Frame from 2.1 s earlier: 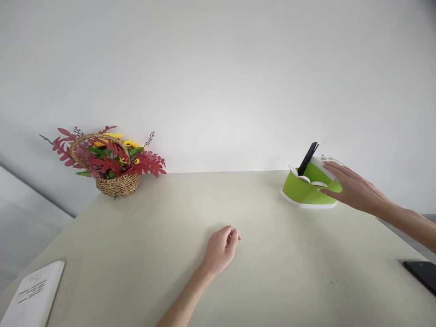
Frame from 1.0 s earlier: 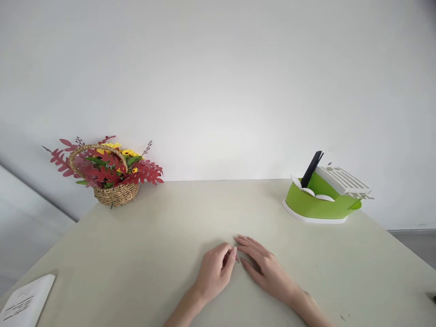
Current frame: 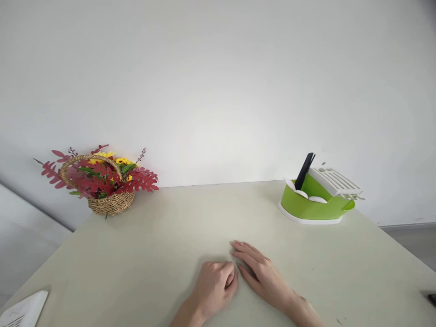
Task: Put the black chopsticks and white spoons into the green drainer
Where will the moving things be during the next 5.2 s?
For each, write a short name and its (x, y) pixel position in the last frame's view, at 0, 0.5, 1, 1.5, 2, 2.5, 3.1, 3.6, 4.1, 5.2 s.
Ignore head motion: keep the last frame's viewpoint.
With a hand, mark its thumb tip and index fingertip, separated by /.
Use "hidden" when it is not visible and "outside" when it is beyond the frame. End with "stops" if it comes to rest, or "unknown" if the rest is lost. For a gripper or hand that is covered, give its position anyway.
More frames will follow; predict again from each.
green drainer: (316, 201) (316, 201) (316, 201) (316, 201) (316, 201) (316, 201) (316, 201) (315, 199) hidden (287, 201)
right hand: (243, 267)/(229, 256) (242, 267)/(229, 256) (242, 266)/(228, 255) (242, 266)/(228, 253) (244, 264)/(232, 254) (312, 226)/(315, 219) (322, 224)/(347, 206) (323, 225)/(346, 209) unknown

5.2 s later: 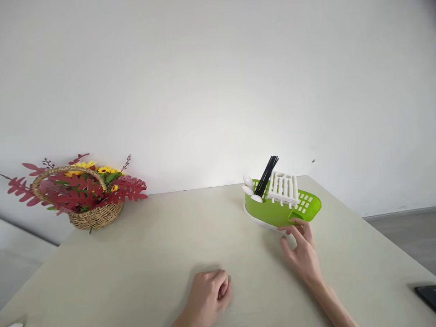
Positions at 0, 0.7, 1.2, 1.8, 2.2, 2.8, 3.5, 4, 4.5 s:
green drainer: (279, 203) (253, 212) (237, 222) (229, 230) (227, 233) stops
bunch of black chopsticks: (266, 177) (266, 177) (266, 177) (266, 177) (266, 177) (266, 177) (266, 177) (266, 177) (205, 208)
left hand: (225, 284)/(220, 295) (224, 283)/(218, 295) (224, 282)/(219, 295) (226, 281)/(220, 294) (225, 281)/(223, 292) (225, 282)/(227, 288) (235, 300)/(235, 303) (196, 197)/(187, 191) (212, 183)/(214, 196)
right hand: (283, 236)/(279, 232) (265, 254)/(255, 250) (259, 267)/(251, 267) (257, 271)/(252, 272) (255, 272)/(245, 269) (254, 264)/(246, 266) stops

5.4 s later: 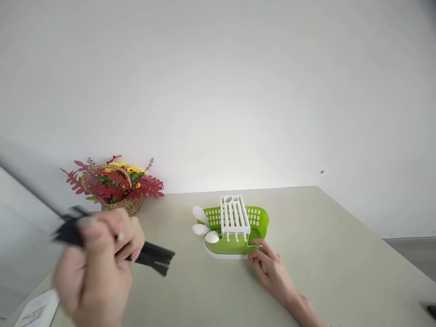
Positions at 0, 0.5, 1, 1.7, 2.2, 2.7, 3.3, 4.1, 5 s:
bunch of black chopsticks: (116, 243) (138, 279) (132, 282) (124, 290) (120, 310) stops
bunch of white spoons: (204, 228) (204, 228) (204, 228) (204, 228) (204, 228) (204, 228) (206, 226) (199, 207) (158, 284)
left hand: (94, 221)/(114, 241) (155, 232)/(158, 241) (153, 240)/(153, 245) (155, 246)/(153, 244) (166, 239)/(161, 227) (216, 242)/(213, 215) (210, 226)/(213, 225) (191, 190)/(189, 201) (174, 250)/(158, 259)

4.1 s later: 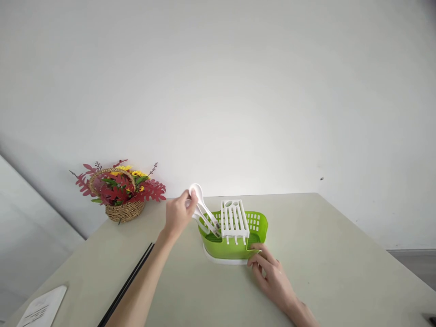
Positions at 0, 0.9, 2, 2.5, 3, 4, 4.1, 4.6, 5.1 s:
green drainer: (233, 235) (233, 235) (233, 235) (233, 235) (220, 227) (171, 214) stops
bunch of white spoons: (201, 211) (159, 287) (168, 285) (161, 286) stops
left hand: (194, 193)/(192, 204) (176, 253)/(160, 262) (175, 252)/(168, 258) (241, 243)/(242, 223) (225, 224)/(232, 210) (188, 223)/(186, 206) (208, 232)/(209, 214) (236, 245)/(236, 231) (237, 248)/(238, 235)
right hand: (256, 263)/(250, 268) (255, 263)/(250, 269) (258, 264)/(252, 270) (257, 263)/(251, 268) (262, 257)/(255, 251) (258, 257)/(253, 255) (258, 257)/(253, 255) (256, 258)/(252, 261) (256, 261)/(251, 263)

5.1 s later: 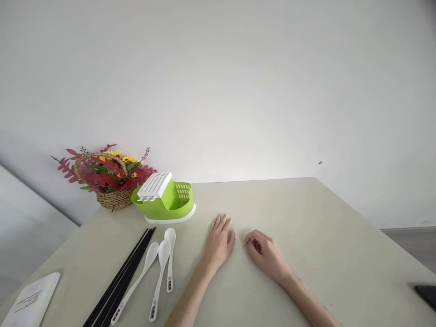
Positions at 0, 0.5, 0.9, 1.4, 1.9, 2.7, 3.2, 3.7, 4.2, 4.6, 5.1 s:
left hand: (232, 232)/(233, 219) (233, 232)/(235, 220) (234, 232)/(236, 220) (233, 232)/(237, 221) (234, 233)/(237, 222) (233, 233)/(237, 222) (233, 234)/(237, 223) (233, 234)/(237, 223) (233, 234)/(237, 223) (234, 234)/(237, 223) (241, 249)/(245, 232)

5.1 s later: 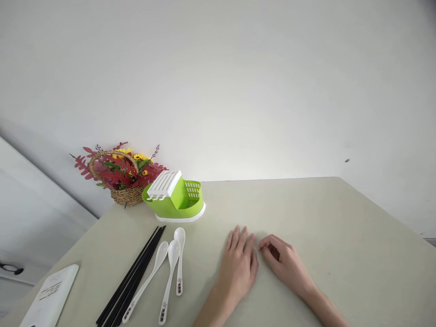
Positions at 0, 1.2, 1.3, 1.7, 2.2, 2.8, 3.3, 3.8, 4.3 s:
bunch of black chopsticks: (134, 274) (136, 272) (136, 272) (138, 270) (139, 270) (140, 271) (142, 269) (144, 269) (146, 266)

